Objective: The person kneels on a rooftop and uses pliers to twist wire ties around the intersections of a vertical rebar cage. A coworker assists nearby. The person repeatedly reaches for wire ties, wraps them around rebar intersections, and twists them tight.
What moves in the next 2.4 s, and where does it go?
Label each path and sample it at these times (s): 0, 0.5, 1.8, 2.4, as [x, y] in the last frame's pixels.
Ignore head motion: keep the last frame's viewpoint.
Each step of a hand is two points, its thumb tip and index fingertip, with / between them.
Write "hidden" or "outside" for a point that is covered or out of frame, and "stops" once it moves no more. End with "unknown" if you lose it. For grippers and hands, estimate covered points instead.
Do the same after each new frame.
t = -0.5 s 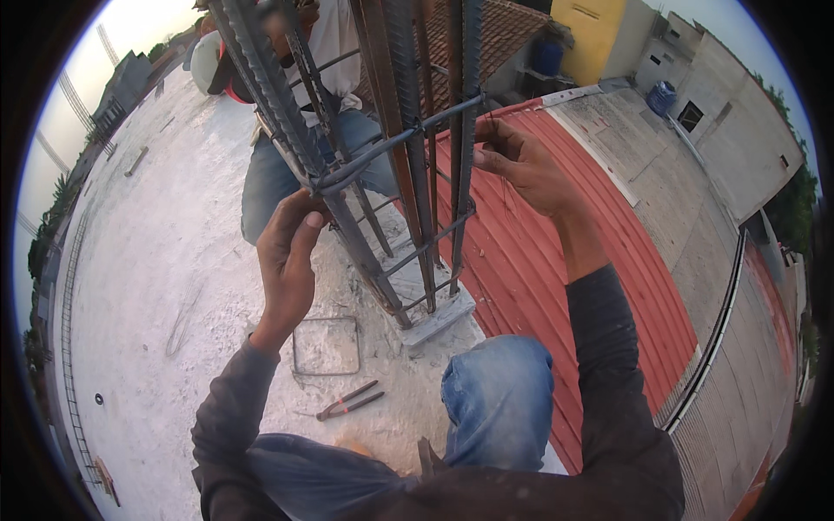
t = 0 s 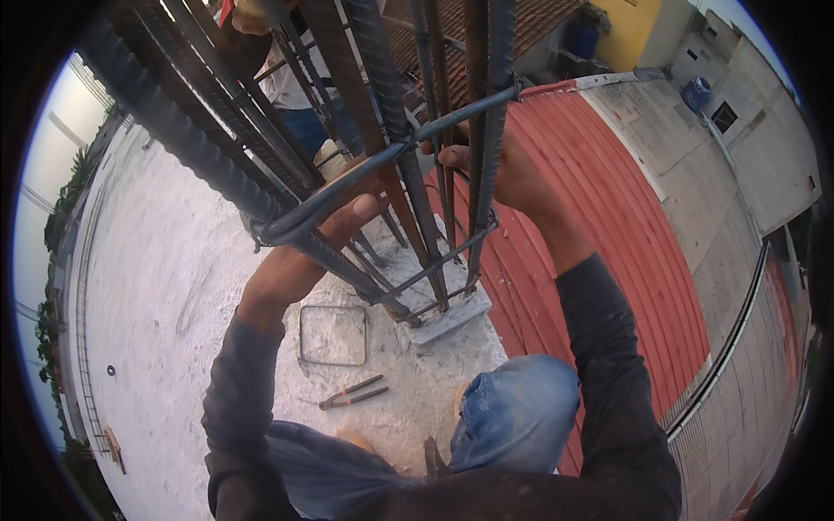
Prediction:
thin metal wire tie: [438, 147] [436, 146] [463, 116] [442, 146]
left hand: [362, 200]/[375, 158] [433, 124]/[418, 98] [437, 122]/[419, 95] [429, 172]/[424, 172]
right hand: [441, 156]/[427, 140] [437, 153]/[429, 138] [490, 134]/[483, 125] [454, 141]/[446, 139]

